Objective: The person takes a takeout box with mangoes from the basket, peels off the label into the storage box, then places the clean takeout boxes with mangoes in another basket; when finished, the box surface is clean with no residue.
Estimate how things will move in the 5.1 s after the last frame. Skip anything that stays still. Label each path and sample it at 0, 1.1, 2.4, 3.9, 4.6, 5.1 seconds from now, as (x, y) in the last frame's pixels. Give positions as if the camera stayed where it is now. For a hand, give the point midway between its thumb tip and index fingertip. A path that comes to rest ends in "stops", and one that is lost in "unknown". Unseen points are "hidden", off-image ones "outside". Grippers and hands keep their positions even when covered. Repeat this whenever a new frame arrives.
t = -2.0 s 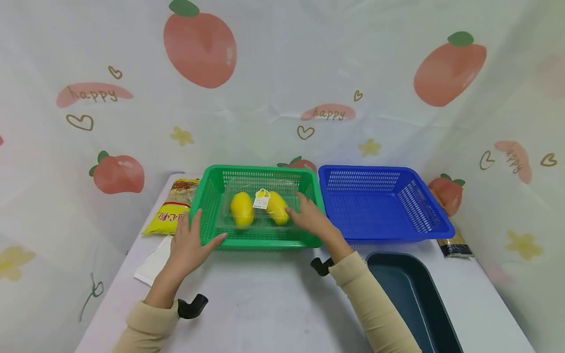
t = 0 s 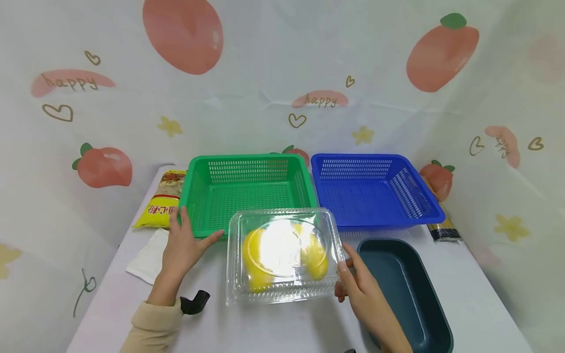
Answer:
clear plastic takeout box with two mangoes: (284, 255) (275, 282) stops
white and yellow sticker label: (285, 247) (279, 278) stops
left hand: (197, 219) (212, 225) (255, 285) stops
right hand: (338, 255) (321, 284) (276, 263) stops

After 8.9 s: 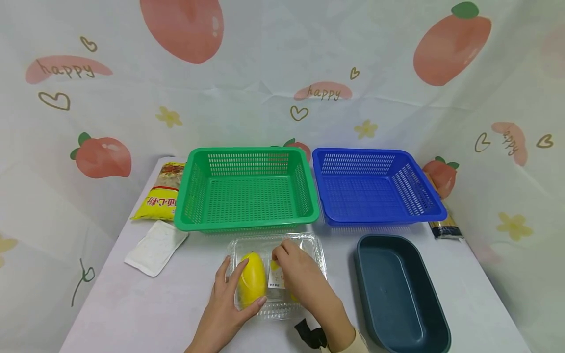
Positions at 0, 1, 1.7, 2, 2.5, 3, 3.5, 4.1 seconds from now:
white and yellow sticker label: (277, 274) (288, 279) (390, 291) (390, 293) (385, 289) stops
right hand: (279, 265) (293, 280) (390, 276) (389, 281) (384, 277) (384, 271) (409, 223) (411, 204)

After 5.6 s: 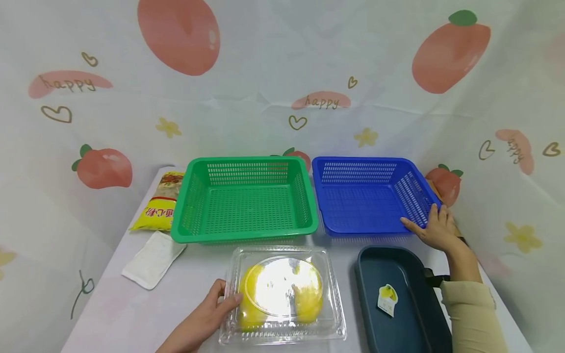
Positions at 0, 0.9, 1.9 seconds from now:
clear plastic takeout box with two mangoes: (282, 294) (345, 198) (371, 194)
left hand: (234, 294) (302, 201) (338, 184)

